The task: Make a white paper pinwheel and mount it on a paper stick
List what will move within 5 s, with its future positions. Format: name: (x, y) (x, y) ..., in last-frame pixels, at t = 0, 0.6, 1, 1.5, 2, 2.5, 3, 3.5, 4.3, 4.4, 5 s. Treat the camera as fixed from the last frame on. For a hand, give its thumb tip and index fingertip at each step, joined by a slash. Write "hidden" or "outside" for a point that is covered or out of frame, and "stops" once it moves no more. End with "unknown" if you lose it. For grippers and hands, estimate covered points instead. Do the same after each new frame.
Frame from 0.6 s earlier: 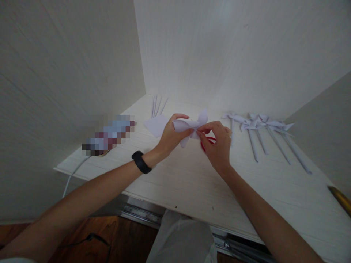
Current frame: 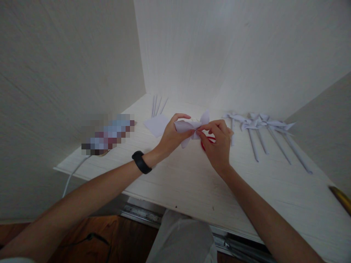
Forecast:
right hand: (201, 129)/(199, 130) (201, 130)/(201, 131) (201, 130)/(201, 130) (202, 129)/(210, 121) (201, 129)/(211, 117) (200, 131)/(202, 132) (199, 131)/(200, 132) (199, 130)/(201, 133) (198, 131)/(196, 126) (198, 132)/(196, 126) (202, 130)/(199, 125)

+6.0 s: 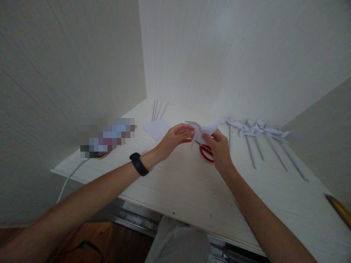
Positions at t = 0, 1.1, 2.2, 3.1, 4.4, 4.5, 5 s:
left hand: (195, 132)/(195, 130) (199, 147)/(195, 130) (197, 138)/(196, 137) (199, 137)/(197, 138) (191, 130)/(191, 126) (190, 129)/(191, 127) (191, 133)/(192, 133)

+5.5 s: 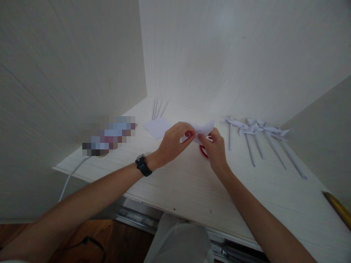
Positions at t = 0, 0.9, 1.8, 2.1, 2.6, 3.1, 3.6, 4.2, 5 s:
left hand: (195, 135)/(195, 134) (191, 126)/(186, 120) (197, 136)/(197, 133) (200, 138)/(197, 134) (199, 137)/(198, 136) (199, 137)/(197, 135) (195, 135)/(195, 133) stops

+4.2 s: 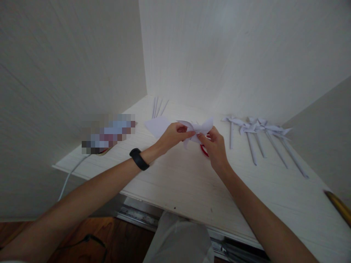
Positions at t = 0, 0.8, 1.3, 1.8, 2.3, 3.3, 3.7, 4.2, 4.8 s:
white paper pinwheel: (196, 131) (195, 131) (195, 130) (195, 131) (191, 129) (190, 137) (192, 138) (192, 136) (192, 131)
small metal pin: hidden hidden hidden hidden hidden hidden (199, 125) (204, 123) (204, 131)
left hand: (196, 133)/(195, 133) (196, 133)/(195, 131) (195, 133)/(195, 132) (195, 134)/(194, 134) (191, 132)/(190, 133) (188, 138)/(183, 141) (190, 140)/(186, 142) (192, 139)/(187, 142) (191, 132)/(193, 131)
right hand: (199, 133)/(197, 126) (198, 134)/(196, 129) (200, 132)/(197, 129) (199, 133)/(197, 130) (204, 129)/(202, 131) (199, 121)/(199, 122) (202, 125)/(200, 122) (211, 124)/(205, 124) (207, 133)/(206, 133)

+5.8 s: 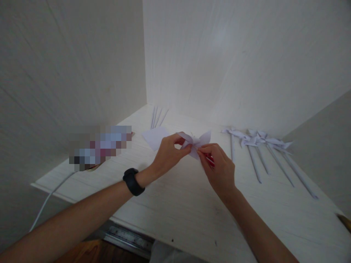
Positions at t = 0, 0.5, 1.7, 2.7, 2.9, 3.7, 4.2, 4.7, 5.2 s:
white paper pinwheel: (194, 143) (195, 143) (196, 146) (195, 147) (196, 147) (198, 149) stops
left hand: (190, 146)/(193, 143) (190, 145)/(190, 145) (188, 148)/(190, 146) (193, 148)/(195, 144) (195, 149)/(196, 144) (197, 149)/(198, 145) (198, 146)/(199, 143) (198, 148)/(201, 144) (199, 147)/(202, 145)
right hand: (200, 152)/(199, 154) (199, 153)/(198, 154) (200, 153)/(203, 158) (201, 145)/(199, 142) (196, 150)/(192, 144) (196, 150)/(194, 144) (211, 140)/(198, 142) (200, 150)/(195, 144) (199, 150)/(194, 145)

